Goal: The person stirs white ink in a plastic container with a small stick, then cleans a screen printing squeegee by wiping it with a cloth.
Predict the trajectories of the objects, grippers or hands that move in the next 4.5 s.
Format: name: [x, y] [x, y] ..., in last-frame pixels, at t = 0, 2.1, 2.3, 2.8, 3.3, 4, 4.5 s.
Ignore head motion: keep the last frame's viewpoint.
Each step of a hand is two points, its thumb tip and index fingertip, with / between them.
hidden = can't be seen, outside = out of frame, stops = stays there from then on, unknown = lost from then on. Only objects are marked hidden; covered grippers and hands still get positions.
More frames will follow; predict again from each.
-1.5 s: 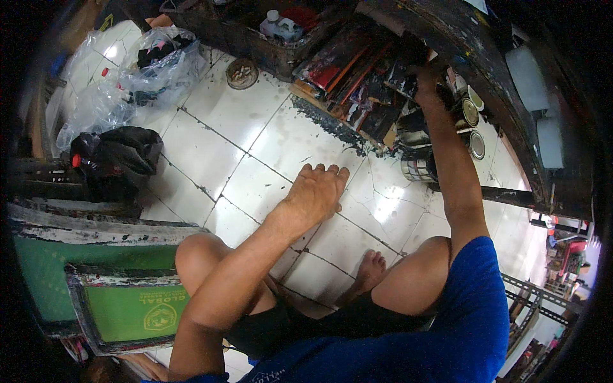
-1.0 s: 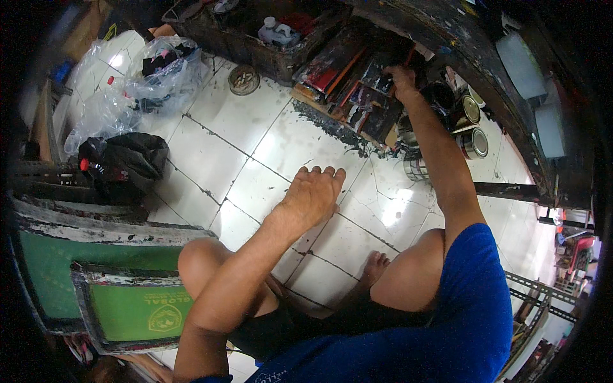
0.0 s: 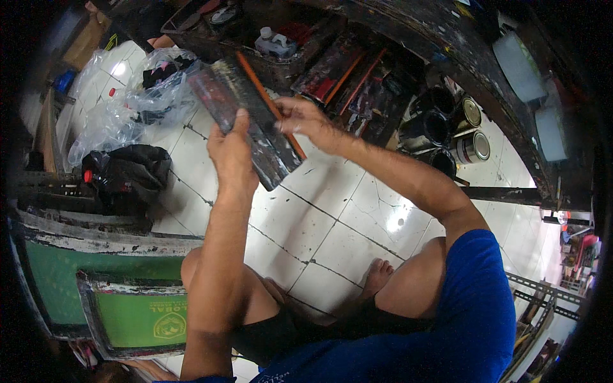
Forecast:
dark gray squeegee with orange blade: [247, 120] [237, 130] [245, 124] [249, 124] [246, 127] stops
red-stained metal squeegee with orange blade: hidden hidden hidden hidden hidden [373, 71] [355, 69]
left hand: [242, 111]/[242, 106] [228, 111]/[234, 110] [229, 110]/[235, 110] [234, 109]/[238, 110] [236, 111]/[237, 113] [234, 108]/[238, 107] [235, 105]/[238, 104]
right hand: [283, 123]/[271, 106] [351, 70]/[352, 70] [351, 74]/[350, 74] [373, 92]/[380, 75] [358, 96]/[369, 90] [374, 77]/[384, 63] [372, 61]/[374, 49]

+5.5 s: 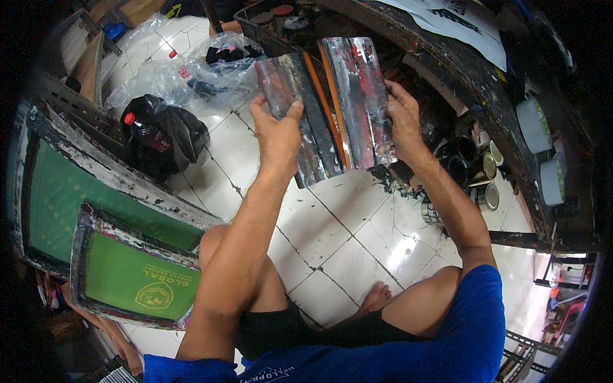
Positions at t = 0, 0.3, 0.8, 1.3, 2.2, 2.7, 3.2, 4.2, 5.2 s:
dark gray squeegee with orange blade: [302, 117] [305, 110] [306, 123] [363, 138] [412, 135] stops
red-stained metal squeegee with orange blade: [357, 103] [352, 105] [332, 110] [329, 112] [279, 125] [298, 112] [278, 103] [260, 113] [255, 113]
small black cloth: hidden hidden hidden hidden hidden hidden hidden [523, 56] outside
left hand: [298, 104]/[280, 94] [310, 102]/[281, 69] [320, 98]/[327, 101] [307, 99]/[312, 94] [275, 100]/[312, 106] [266, 87]/[308, 83] [261, 87]/[272, 87] [236, 101]/[263, 112] [230, 99]/[256, 108]
right hand: [385, 102]/[371, 86] [381, 104]/[368, 85] [370, 106]/[356, 90] [353, 118]/[346, 112] [419, 124]/[426, 123] [323, 148]/[323, 135] [330, 129]/[325, 124] [517, 82]/[523, 76] unknown

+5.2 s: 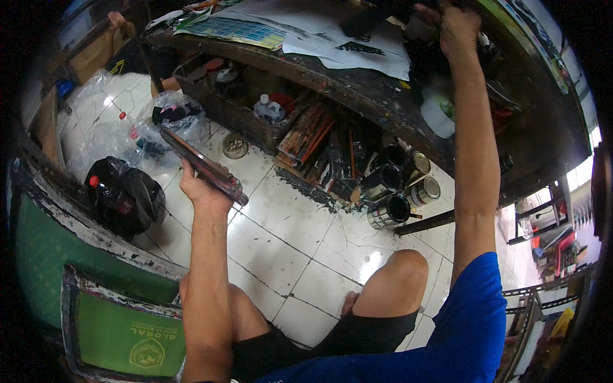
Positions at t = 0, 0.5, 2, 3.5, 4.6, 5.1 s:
red-stained metal squeegee with orange blade: [204, 166] [208, 165] [249, 233] hidden hidden hidden
small black cloth: [375, 17] [333, 56] [311, 234] hidden hidden hidden
white plastic jug: hidden hidden hidden [503, 31] [518, 65] [511, 58]
left hand: [182, 156]/[205, 161] [182, 160]/[203, 149] [228, 223]/[244, 223] unknown
right hand: outside [334, 57]/[336, 50] [316, 231]/[306, 224] [512, 26]/[515, 12] [538, 74]/[535, 74] [532, 65]/[529, 66]

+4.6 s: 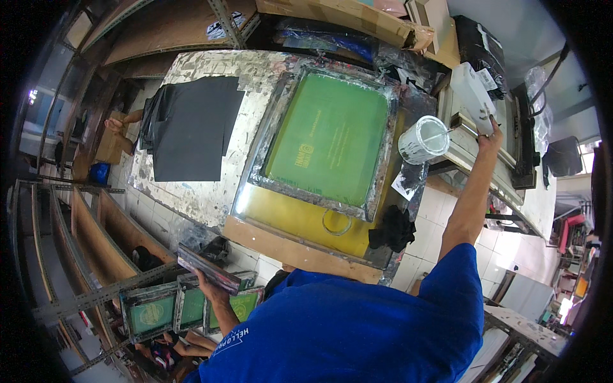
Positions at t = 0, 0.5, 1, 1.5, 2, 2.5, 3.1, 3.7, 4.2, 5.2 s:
red-stained metal squeegee with orange blade: [209, 269] [209, 272] [209, 270] [219, 235] [229, 215] [188, 224] [215, 238] [207, 232] [210, 229] [220, 240]
small black cloth: hidden hidden [479, 81] [451, 65] [231, 157] [190, 220] [200, 206] [201, 222] [204, 215] [209, 216]
white plastic jug: [472, 96] [462, 89] [448, 92] [431, 90] [426, 94] stops
left hand: [195, 270]/[206, 262] [195, 272]/[206, 264] [196, 270]/[206, 262] [208, 233]/[215, 228] [222, 211]/[226, 207] [179, 220]/[188, 217] [206, 232]/[214, 230] [196, 226]/[204, 223] [201, 224]/[209, 221] [210, 236]/[218, 233]
right hand: [492, 118]/[490, 113] [484, 107]/[482, 104] [461, 86]/[481, 74] [450, 67]/[450, 58] [240, 166]/[230, 152] [198, 225]/[189, 215] [206, 213]/[198, 202] [208, 228]/[200, 218] [208, 215]/[202, 208] [210, 221]/[208, 211]

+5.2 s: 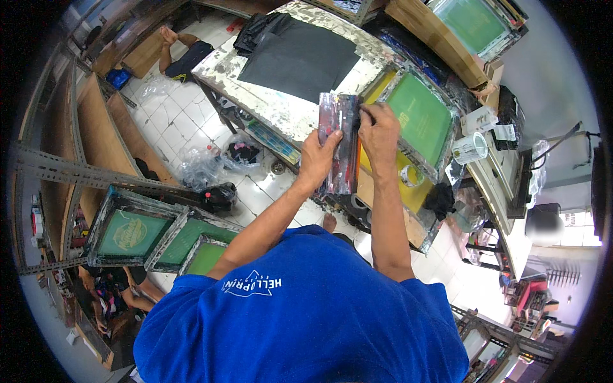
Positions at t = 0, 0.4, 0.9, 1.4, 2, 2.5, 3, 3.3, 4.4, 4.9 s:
red-stained metal squeegee with orange blade: [339, 144] [338, 144] [333, 147] [329, 140] [309, 125] [318, 139] [321, 149] [327, 148] [330, 149] [304, 128]
small black cloth: [365, 111] [365, 106] [354, 106] [345, 116] [338, 160] [334, 129] [340, 100] [351, 114] [348, 108] [335, 150]
left hand: [338, 133]/[334, 139] [336, 134]/[334, 137] [331, 137]/[326, 141] [324, 129]/[323, 133] [305, 114]/[307, 121] [316, 128]/[316, 133] [320, 138]/[317, 142] [324, 138]/[321, 141] [328, 138]/[328, 142] [295, 117]/[300, 122]
right hand: [365, 115]/[365, 107] [361, 113]/[358, 103] [355, 111]/[351, 102] [349, 119]/[346, 111] [342, 157]/[338, 148] [341, 131]/[336, 122] [345, 108]/[342, 100] [347, 111]/[347, 112] [347, 105]/[345, 109] [336, 151]/[339, 155]

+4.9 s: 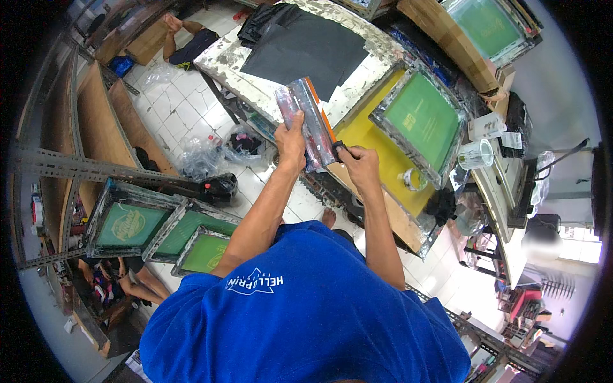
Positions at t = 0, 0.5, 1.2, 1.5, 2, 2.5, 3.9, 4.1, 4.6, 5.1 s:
red-stained metal squeegee with orange blade: [307, 124] [308, 114] [341, 141] [341, 145] [314, 117] [340, 138] [305, 120] [325, 129] [310, 128] [320, 133]
small black cloth: [339, 149] [349, 151] [361, 108] [363, 103] [349, 152] [359, 97] [341, 153] [344, 124] [334, 136] [340, 137]
left hand: [299, 113]/[304, 117] [301, 104]/[305, 108] [337, 131]/[334, 137] [337, 133]/[334, 138] [308, 105]/[312, 111] [338, 126]/[336, 131] [299, 108]/[305, 114] [320, 117]/[324, 123] [304, 115]/[310, 120] [314, 122]/[319, 128]
right hand: [339, 150]/[342, 155] [350, 151]/[348, 152] [361, 106]/[364, 117] [364, 100]/[364, 114] [350, 151]/[354, 154] [361, 92]/[361, 103] [340, 148]/[343, 149] [346, 116]/[350, 122] [335, 131]/[343, 138] [342, 131]/[347, 136]

